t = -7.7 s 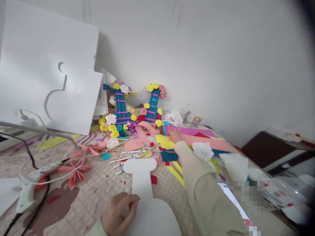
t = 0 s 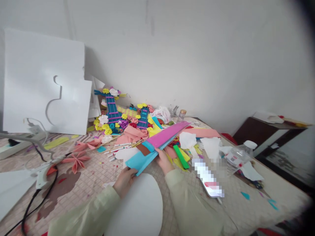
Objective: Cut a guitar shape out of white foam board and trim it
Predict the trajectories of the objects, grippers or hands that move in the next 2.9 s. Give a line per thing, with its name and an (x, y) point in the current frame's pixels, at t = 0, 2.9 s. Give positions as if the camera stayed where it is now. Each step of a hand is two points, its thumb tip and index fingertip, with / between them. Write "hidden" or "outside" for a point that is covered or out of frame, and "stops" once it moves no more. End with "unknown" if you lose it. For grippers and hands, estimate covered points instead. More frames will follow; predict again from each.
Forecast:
plastic pack of colored paper: (160, 140) (99, 215)
right hand: (155, 147)/(155, 143) (162, 180)/(153, 161)

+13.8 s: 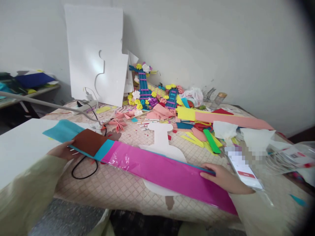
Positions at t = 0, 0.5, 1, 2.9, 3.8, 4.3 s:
plastic pack of colored paper: (153, 167) (148, 168) (131, 161) (131, 171) (157, 228) (220, 126)
left hand: (78, 143)/(78, 140) (84, 146)/(84, 138) (84, 142)/(83, 135) unknown
right hand: (201, 173)/(198, 168) (193, 168)/(190, 160) (113, 144)/(113, 138) (117, 163)/(105, 151) (145, 224)/(128, 205) unknown

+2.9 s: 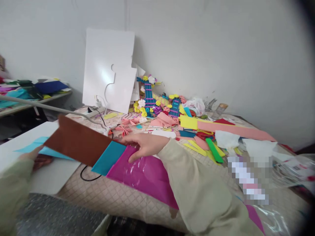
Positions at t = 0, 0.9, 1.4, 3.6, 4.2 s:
plastic pack of colored paper: (140, 172) (166, 220) (215, 132) hidden (237, 123)
right hand: (128, 164)/(118, 153) (156, 216)/(141, 199) (249, 114)/(223, 79) unknown

